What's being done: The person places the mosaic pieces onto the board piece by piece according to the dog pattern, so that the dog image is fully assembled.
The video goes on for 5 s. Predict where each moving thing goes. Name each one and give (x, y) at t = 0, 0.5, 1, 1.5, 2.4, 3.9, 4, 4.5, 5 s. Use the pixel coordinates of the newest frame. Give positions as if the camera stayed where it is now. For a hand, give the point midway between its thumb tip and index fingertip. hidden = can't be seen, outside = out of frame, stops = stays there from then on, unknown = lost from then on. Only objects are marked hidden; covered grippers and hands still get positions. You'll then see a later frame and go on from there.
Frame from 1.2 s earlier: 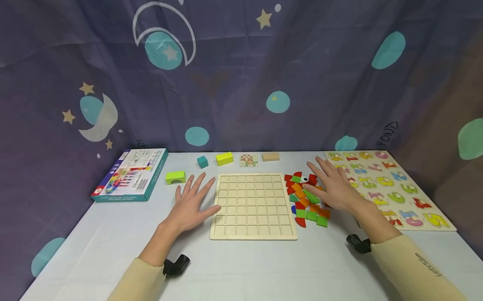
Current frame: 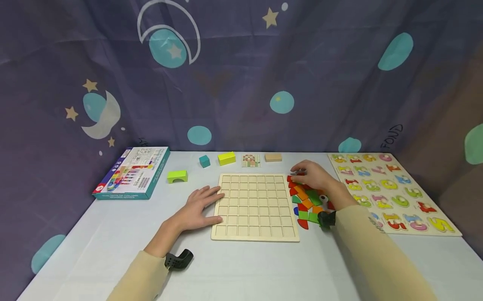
red quarter-circle mosaic piece: (300, 175) (300, 175) (299, 175) (292, 171) (247, 178) (234, 179) stops
right hand: (299, 176) (307, 175) (309, 176) (301, 169) (253, 175) (240, 179) (240, 179) (251, 171) (282, 171)

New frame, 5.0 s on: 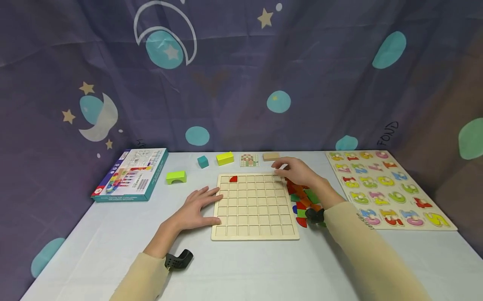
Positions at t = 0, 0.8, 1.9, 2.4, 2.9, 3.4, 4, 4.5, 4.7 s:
orange square mosaic piece: hidden (319, 190) (319, 190) (319, 190) (320, 191) (319, 190) (282, 178) (253, 177) (246, 178)
right hand: (280, 170) (313, 174) (325, 188) (325, 191) (325, 193) (324, 188) (289, 178) (259, 175) (253, 175)

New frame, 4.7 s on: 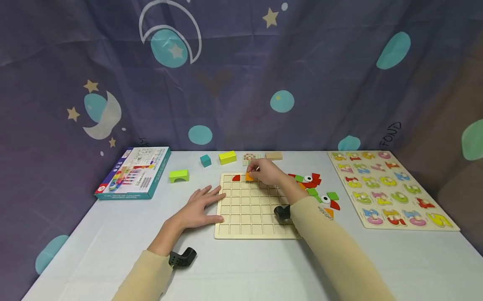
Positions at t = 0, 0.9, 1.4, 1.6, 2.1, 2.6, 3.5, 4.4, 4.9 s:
red quarter-circle mosaic piece: (293, 183) (293, 183) (293, 183) (293, 183) (293, 183) (292, 182) (287, 180) (262, 179) (255, 177)
right hand: (255, 174) (251, 177) (273, 172) (284, 171) (299, 180) (299, 183) (294, 178) (266, 175) (258, 174)

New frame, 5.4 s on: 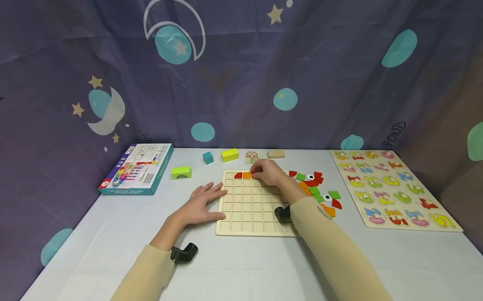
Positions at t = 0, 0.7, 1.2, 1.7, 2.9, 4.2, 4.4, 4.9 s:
red quarter-circle mosaic piece: (296, 188) (296, 188) (296, 188) (296, 188) (297, 188) (293, 187) (285, 184) (256, 183)
right hand: (258, 175) (271, 173) (299, 179) (307, 185) (302, 189) (300, 185) (291, 183) (262, 180)

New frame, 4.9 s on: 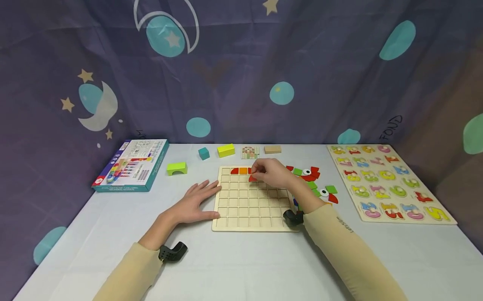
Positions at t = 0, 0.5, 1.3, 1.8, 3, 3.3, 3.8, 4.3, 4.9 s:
red quarter-circle mosaic piece: (253, 179) (237, 178) (226, 179) stops
round white eye mosaic piece: (306, 172) (306, 172) (306, 172) (306, 172) (307, 172) (307, 172) (306, 171) (289, 167) (254, 171)
right hand: (259, 176) (244, 175) (232, 176) (234, 176) (304, 167) (311, 170) (312, 172) (295, 166) (260, 171)

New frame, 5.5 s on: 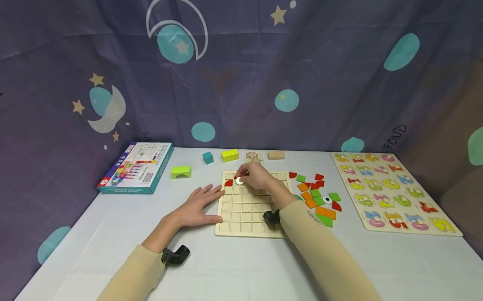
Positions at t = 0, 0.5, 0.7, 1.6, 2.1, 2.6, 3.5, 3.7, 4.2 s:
green square mosaic piece: (300, 178) (300, 178) (300, 178) (300, 178) (300, 178) (300, 178) (300, 178) (300, 178) (270, 177)
right hand: (245, 179) (242, 181) (244, 180) (298, 175) (312, 178) (319, 184) (307, 179) (306, 178) (276, 176)

